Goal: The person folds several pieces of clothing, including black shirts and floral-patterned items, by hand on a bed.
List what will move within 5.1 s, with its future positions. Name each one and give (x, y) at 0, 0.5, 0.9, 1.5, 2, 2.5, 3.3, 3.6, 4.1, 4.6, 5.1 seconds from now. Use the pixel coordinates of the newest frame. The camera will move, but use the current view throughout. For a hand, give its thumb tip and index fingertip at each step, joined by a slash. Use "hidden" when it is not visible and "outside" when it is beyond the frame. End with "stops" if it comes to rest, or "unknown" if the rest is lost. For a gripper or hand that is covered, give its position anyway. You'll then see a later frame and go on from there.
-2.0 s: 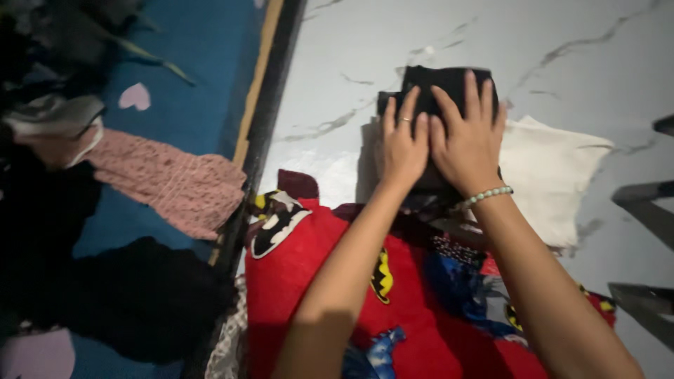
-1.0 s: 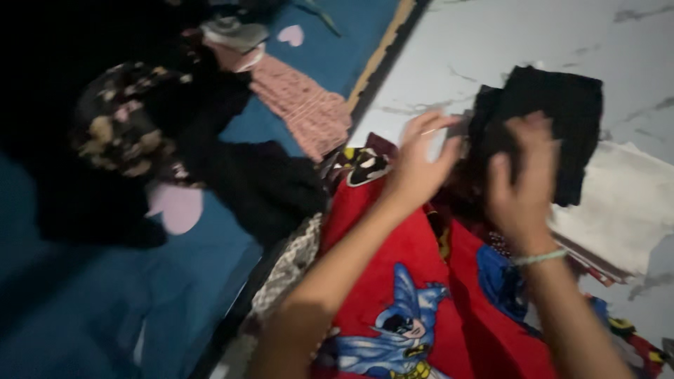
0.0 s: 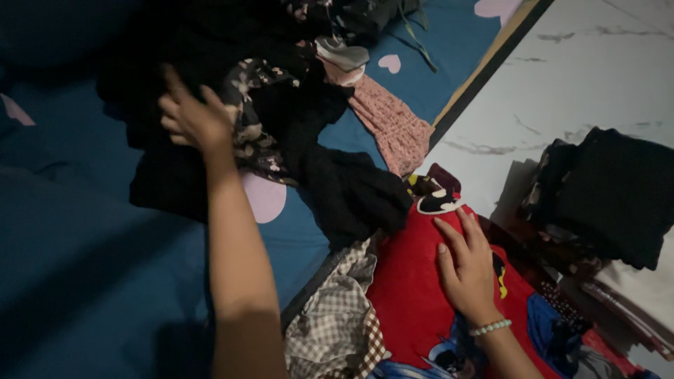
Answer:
black tube top: hidden (258, 101) (340, 125) (638, 345) (589, 346) outside outside outside outside outside outside
left hand: (206, 92)/(170, 71) (285, 129)/(270, 121) (368, 158)/(360, 147) (567, 319)/(565, 318) (585, 341)/(582, 321) outside (625, 370)/(670, 319) (620, 362)/(644, 326) outside outside outside
right hand: (442, 246)/(439, 222) (437, 247)/(435, 222) (441, 248)/(439, 224) outside outside outside outside outside outside outside outside

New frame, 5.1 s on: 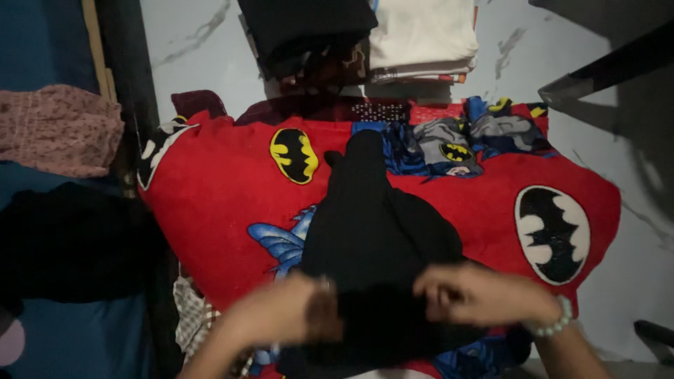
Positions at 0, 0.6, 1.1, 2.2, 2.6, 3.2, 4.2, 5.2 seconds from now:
black tube top: (377, 258) (384, 263) (376, 280) (369, 271) (380, 251) (413, 148) (397, 203) (424, 132)
left hand: (337, 331)/(325, 327) (310, 215)/(297, 206) (331, 213)/(333, 178) (273, 211)/(281, 201) (266, 141)/(266, 136) outside (252, 156)/(299, 161) (287, 55)/(301, 64)
right hand: (436, 312)/(416, 298) (444, 227)/(461, 231) (408, 198)/(403, 178) (428, 214)/(431, 197) (488, 179)/(500, 173) (659, 25)/(665, 25) (545, 190)/(530, 189) (592, 113)/(578, 113)

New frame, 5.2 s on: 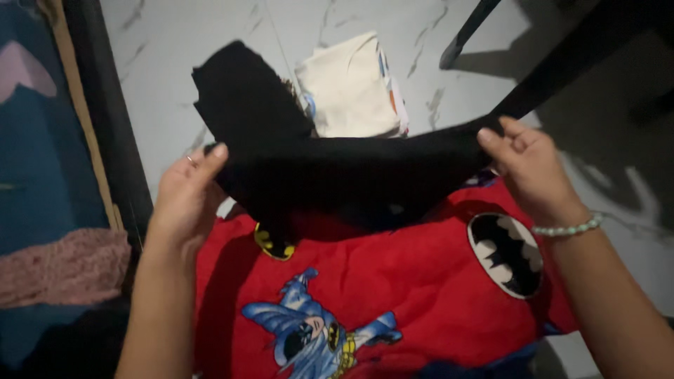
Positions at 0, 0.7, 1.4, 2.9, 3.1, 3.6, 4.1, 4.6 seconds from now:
black tube top: (353, 179) (356, 148) (353, 252) (357, 276) (353, 266) (347, 265) (352, 268) (358, 247)
left hand: (221, 148)/(237, 150) (186, 119)/(203, 120) (250, 310)/(248, 304) (257, 269)/(249, 254) (256, 235)/(245, 226) (272, 330)/(252, 334) (277, 362)/(269, 355) (203, 275)/(186, 252)
right hand: (484, 131)/(476, 132) (532, 94)/(523, 91) (471, 266)/(467, 259) (435, 213)/(436, 206) (420, 198)/(428, 187) (439, 259)/(450, 252) (454, 298)/(458, 285) (511, 223)/(512, 222)

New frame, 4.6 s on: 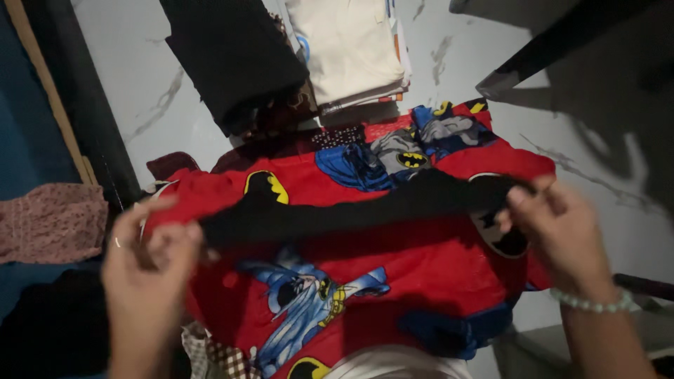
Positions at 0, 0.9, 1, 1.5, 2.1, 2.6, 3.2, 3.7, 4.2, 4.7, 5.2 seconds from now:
black tube top: (358, 214) (413, 308) (491, 284) (466, 241) (381, 163) (366, 214) (342, 220) (326, 202) (228, 40) (222, 30) (199, 19)
left hand: (195, 239)/(175, 215) (346, 139)/(333, 114) (441, 172)/(430, 141) (479, 166)/(465, 133) (355, 116)/(335, 102) (263, 246)/(227, 218) (269, 195)/(316, 185) (272, 209)/(305, 195) (179, 46)/(180, 25) (199, 65)/(141, 30) (221, 53)/(194, 17)
right hand: (516, 194)/(517, 192) outside/(666, 131) outside/(657, 96) (467, 140)/(491, 105) (426, 202)/(449, 178) (468, 201)/(490, 138) (382, 96)/(370, 96) (338, 164)/(335, 133) (255, 17)/outside (267, 18)/outside (212, 36)/outside

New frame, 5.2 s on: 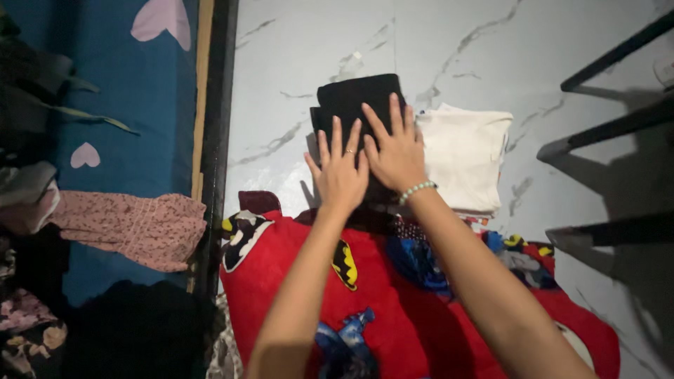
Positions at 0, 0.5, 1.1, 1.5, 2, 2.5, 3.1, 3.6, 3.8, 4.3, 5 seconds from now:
black tube top: (360, 124) (362, 124) (362, 149) stops
black top with rhinestone butterfly: hidden hidden hidden outside outside outside outside (287, 355) (400, 340) (449, 322) (456, 334)
left hand: (365, 155)/(357, 122) (363, 154)/(355, 121) (171, 335)/(147, 307) outside outside outside outside (381, 344)/(379, 299) (284, 309)/(277, 282) (332, 321)/(319, 302) (414, 284)/(411, 275)
right hand: (365, 140)/(364, 106) (366, 142)/(364, 107) (225, 316)/(207, 293) (229, 331)/(208, 315) (229, 340)/(208, 323) (232, 328)/(213, 312) (261, 370)/(252, 335) (475, 275)/(459, 255) (549, 290)/(513, 268) (538, 315)/(513, 307) (419, 350)/(437, 322)

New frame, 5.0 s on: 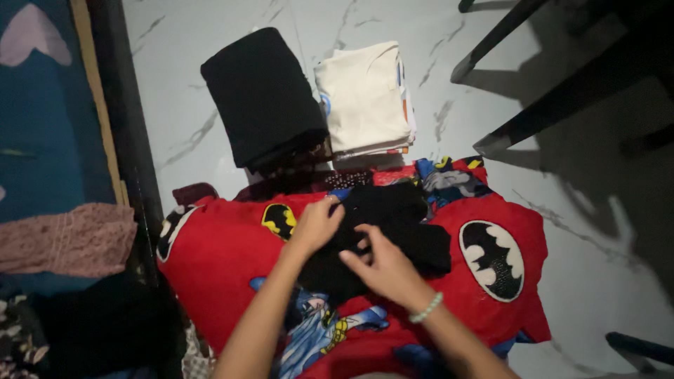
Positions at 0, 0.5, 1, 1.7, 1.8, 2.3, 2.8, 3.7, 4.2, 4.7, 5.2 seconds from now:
black top with rhinestone butterfly: (379, 234) (356, 229) (361, 228) (355, 250) (358, 254) (362, 227) (344, 224) (369, 189) (356, 284) (356, 296) (358, 302)
left hand: (342, 207)/(339, 202) (322, 188)/(328, 178) (276, 239)/(282, 224) (313, 231)/(336, 228) (312, 240)/(341, 237) (317, 236)/(349, 233) (285, 217)/(322, 200) (251, 188)/(269, 171) outside (314, 240)/(298, 228) (279, 308)/(280, 284)
right hand: (346, 255)/(361, 229) (377, 236)/(380, 195) (445, 195)/(421, 190) (399, 251)/(385, 219) (400, 222)/(399, 198) (406, 206)/(374, 199) (409, 207)/(380, 207) (514, 175)/(513, 159) outside (376, 237)/(381, 217) (420, 288)/(413, 276)

